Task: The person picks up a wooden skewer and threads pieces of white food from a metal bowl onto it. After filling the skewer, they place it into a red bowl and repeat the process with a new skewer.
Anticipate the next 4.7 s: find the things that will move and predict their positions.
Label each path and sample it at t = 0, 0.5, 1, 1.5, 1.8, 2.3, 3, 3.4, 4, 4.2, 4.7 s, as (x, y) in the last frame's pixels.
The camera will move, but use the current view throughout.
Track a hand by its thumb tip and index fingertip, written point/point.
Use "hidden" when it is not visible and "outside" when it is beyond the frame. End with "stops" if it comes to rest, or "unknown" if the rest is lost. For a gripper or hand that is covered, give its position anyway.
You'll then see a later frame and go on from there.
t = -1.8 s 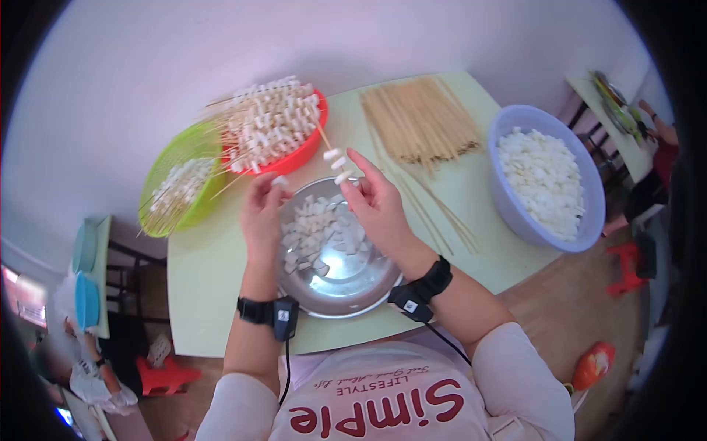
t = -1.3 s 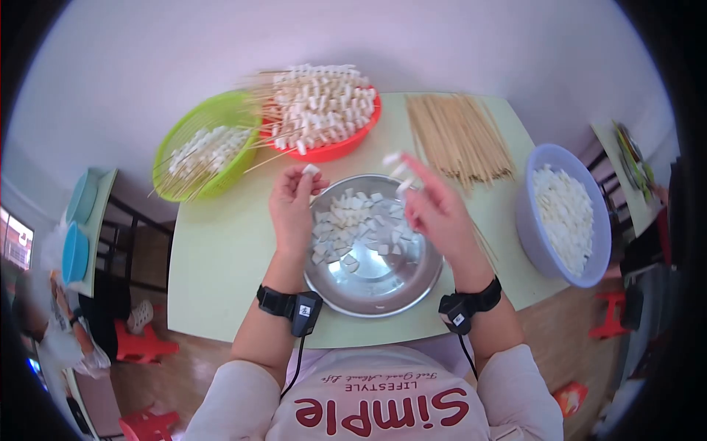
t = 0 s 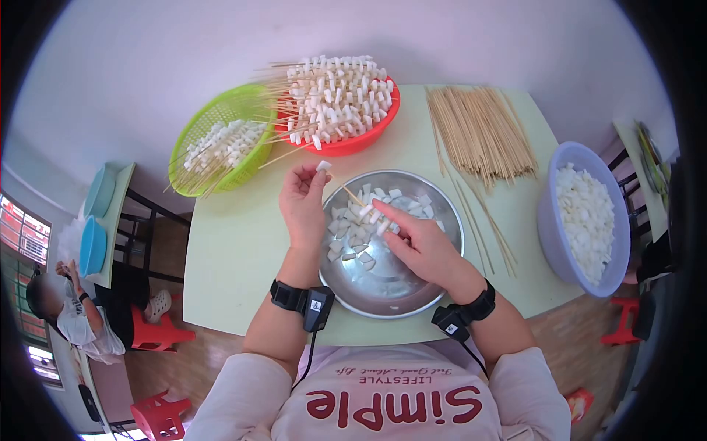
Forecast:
wooden skewer with white food pieces: hidden (382, 221) (386, 210) (386, 210) (384, 210) (412, 186) (436, 180) (409, 197) (388, 210) stops
white food piece 1: (324, 166) (331, 166) (366, 187) (370, 188) (368, 188) (401, 158) (424, 136) (388, 165) (373, 193) stops
left hand: (321, 171)/(318, 167) (327, 171)/(324, 166) (359, 192)/(357, 185) (362, 194)/(359, 187) (363, 194)/(358, 186) (369, 202)/(375, 192) (371, 187)/(368, 179) (347, 161)/(345, 151) (335, 161)/(333, 156) (336, 162)/(333, 156) (340, 166)/(336, 159)

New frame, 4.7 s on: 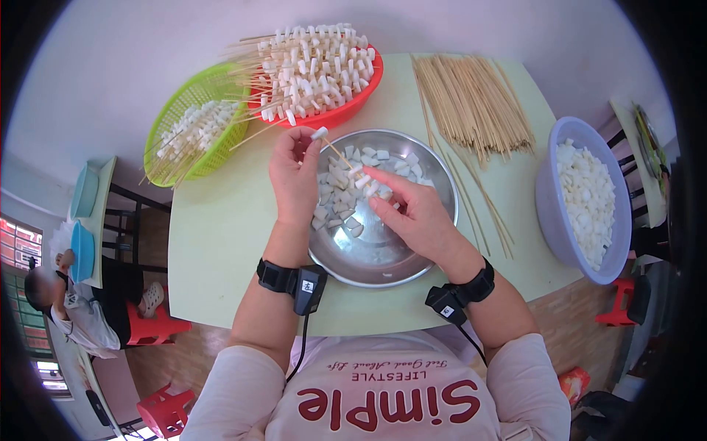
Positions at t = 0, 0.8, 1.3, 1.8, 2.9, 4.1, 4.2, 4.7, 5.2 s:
wooden skewer with white food pieces: (373, 189) (385, 182) (386, 182) (453, 154) (388, 172) (367, 189) stops
white food piece 1: (356, 170) (364, 160) (365, 160) (457, 115) (371, 151) (350, 173) stops
white food piece 2: (319, 133) (356, 152) (359, 152) (455, 105) (365, 142) (343, 167) stops
white food piece 3: hidden hidden hidden hidden (336, 131) (314, 135) (314, 134) (320, 135) (323, 136)
left hand: (317, 142)/(313, 134) (351, 160)/(346, 149) (353, 162)/(350, 152) (368, 161)/(367, 148) (336, 139)/(332, 136) (311, 142)/(307, 136) (311, 143)/(307, 137) (317, 145)/(313, 138) (320, 147)/(315, 139)
right hand: (374, 204)/(368, 172) (380, 196)/(377, 166) (380, 197)/(378, 163) (457, 142)/(452, 125) (387, 186)/(385, 153) (373, 210)/(364, 175) stops

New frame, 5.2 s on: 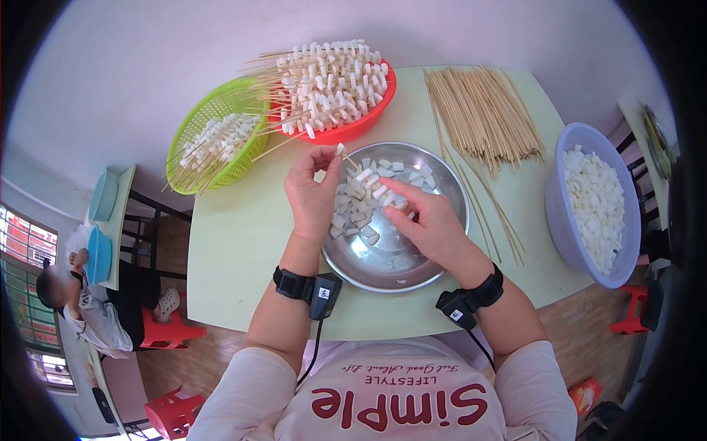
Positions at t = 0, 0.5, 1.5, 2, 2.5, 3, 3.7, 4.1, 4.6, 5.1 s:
wooden skewer with white food pieces: (386, 196) (387, 194) (388, 193) (419, 167) (424, 166) (385, 200) stops
white food piece 1: (370, 181) (372, 178) (373, 177) (409, 144) (415, 141) (368, 182) stops
white food piece 2: (363, 175) (366, 172) (366, 170) (404, 134) (411, 131) (361, 176) stops
white food piece 3: (340, 149) (354, 156) (361, 161) (400, 124) (406, 121) (356, 169) stops
left hand: (338, 159)/(333, 151) (350, 166)/(344, 155) (357, 167)/(363, 155) (351, 183)/(352, 172) (352, 184)/(355, 175) (328, 157)/(329, 150) (328, 156)/(326, 152) (327, 156)/(326, 152) (331, 157)/(326, 153) (336, 159)/(331, 153)
right hand: (388, 214)/(383, 182) (389, 212)/(386, 178) (390, 211)/(384, 178) (413, 178)/(415, 150) (420, 173)/(421, 147) (389, 216)/(382, 181) stops

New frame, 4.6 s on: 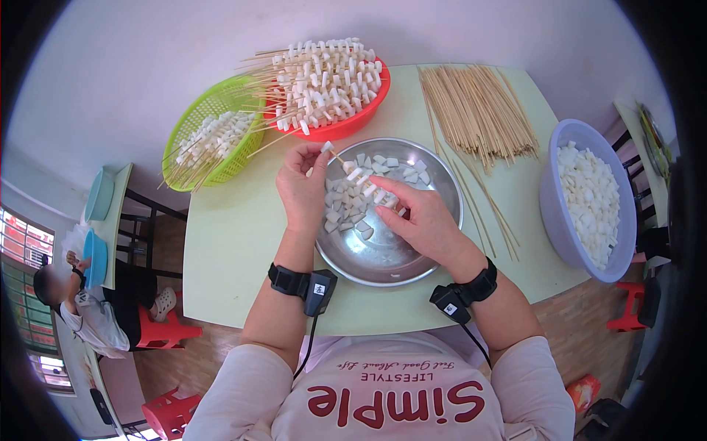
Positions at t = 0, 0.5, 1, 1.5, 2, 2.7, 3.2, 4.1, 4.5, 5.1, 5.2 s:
wooden skewer with white food pieces: (377, 194) (378, 193) (379, 192) (380, 192) (379, 193) (381, 194) (384, 191) (449, 155) (456, 150) (435, 150) (423, 149)
white food piece 1: (361, 180) (364, 177) (364, 176) (366, 177) (365, 179) (367, 176) (369, 174) (442, 125) (454, 125) (428, 127) (415, 122)
white food piece 2: (355, 174) (357, 171) (358, 171) (359, 171) (358, 173) (361, 170) (363, 168) (441, 116) (453, 116) (426, 118) (410, 112)
white food piece 3: (349, 166) (351, 165) (352, 164) (353, 164) (353, 165) (357, 162) (359, 160) (439, 109) (452, 108) (423, 110) (406, 103)
white food piece 4: (327, 147) (331, 147) (333, 147) (335, 148) (338, 149) (348, 152) (353, 154) (438, 101) (452, 99) (421, 99) (403, 95)
left hand: (325, 153)/(320, 149) (330, 155)/(326, 149) (330, 155)/(325, 150) (331, 155)/(330, 144) (333, 155)/(334, 145) (341, 159)/(342, 150) (344, 161)/(345, 152) (357, 162)/(358, 151) (416, 171)/(413, 157) (404, 166)/(405, 157) (383, 157)/(384, 146)
right hand: (381, 212)/(373, 178) (382, 210)/(375, 176) (382, 208)/(376, 175) (383, 210)/(376, 178) (382, 210)/(377, 178) (383, 209)/(378, 176) (385, 206)/(379, 172) (456, 143)/(440, 127) (473, 139)/(453, 124) (444, 147)/(435, 126) (433, 154)/(426, 127)

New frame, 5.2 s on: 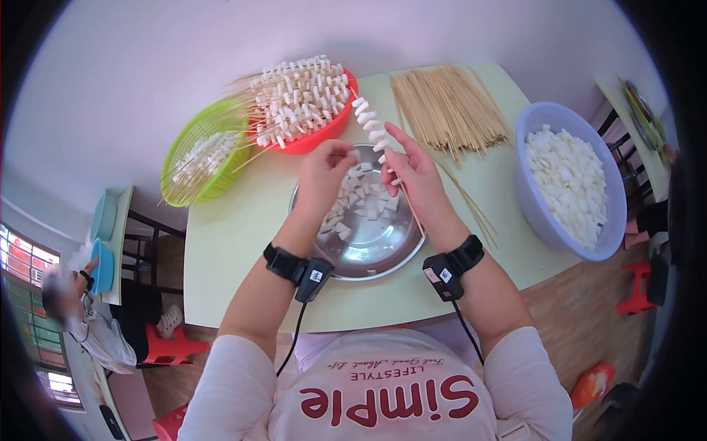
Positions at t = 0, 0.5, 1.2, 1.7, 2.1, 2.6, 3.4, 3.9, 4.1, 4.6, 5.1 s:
wooden skewer with white food pieces: (382, 149) (343, 191) (342, 192) (344, 190) (344, 188) (361, 171) (353, 178) (340, 190) stops
white food piece 1: (372, 126) (328, 180) (329, 183) (331, 181) (332, 177) (349, 157) (342, 166) (330, 182) stops
white food piece 2: (367, 117) (322, 177) (322, 180) (324, 177) (326, 172) (343, 151) (335, 161) (323, 178) stops
white food piece 3: (362, 109) (315, 172) (317, 175) (318, 172) (320, 167) (338, 145) (330, 154) (318, 173) stops
white food piece 4: (359, 103) (310, 167) (311, 171) (312, 168) (314, 163) (333, 139) (324, 150) (312, 168) stops
white food piece 5: (353, 154) (297, 159) (300, 161) (310, 163) (311, 159) (327, 134) (318, 145) (304, 166) stops
white food piece 6: hidden hidden hidden hidden hidden hidden (322, 171) (299, 157) stops
left hand: (352, 161)/(352, 151) (296, 165)/(294, 160) (299, 168)/(293, 163) (307, 171)/(301, 166) (307, 169)/(304, 162) (314, 221)/(313, 208) (321, 184)/(323, 182) (296, 162)/(294, 159) stops
right hand: (390, 152)/(386, 129) (352, 209)/(339, 179) (354, 210)/(342, 182) (354, 209)/(343, 182) (353, 206)/(342, 177) (362, 187)/(361, 159) (359, 195)/(355, 166) (352, 211)/(342, 182) stops

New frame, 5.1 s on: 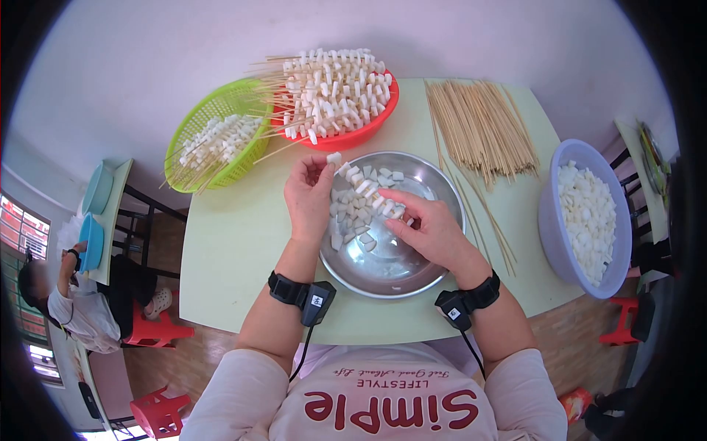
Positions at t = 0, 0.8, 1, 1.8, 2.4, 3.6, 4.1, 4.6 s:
wooden skewer with white food pieces: (379, 201) (381, 199) (381, 202) (382, 194) (383, 187) (188, 122) (198, 136) hidden
white food piece 6: (334, 158) (340, 160) (341, 160) (341, 153) (348, 149) (209, 94) hidden hidden
left hand: (331, 165)/(327, 161) (336, 168)/(333, 161) (337, 170)/(334, 162) (339, 165)/(337, 149) (333, 165)/(333, 149) (164, 150)/(168, 153) (182, 165)/(178, 170) (310, 164)/(307, 145)
right hand: (390, 227)/(382, 194) (391, 226)/(383, 194) (390, 223)/(383, 191) (393, 222)/(384, 188) (395, 215)/(385, 185) (419, 191)/(450, 141) (413, 192)/(438, 145) (480, 152)/(495, 132)

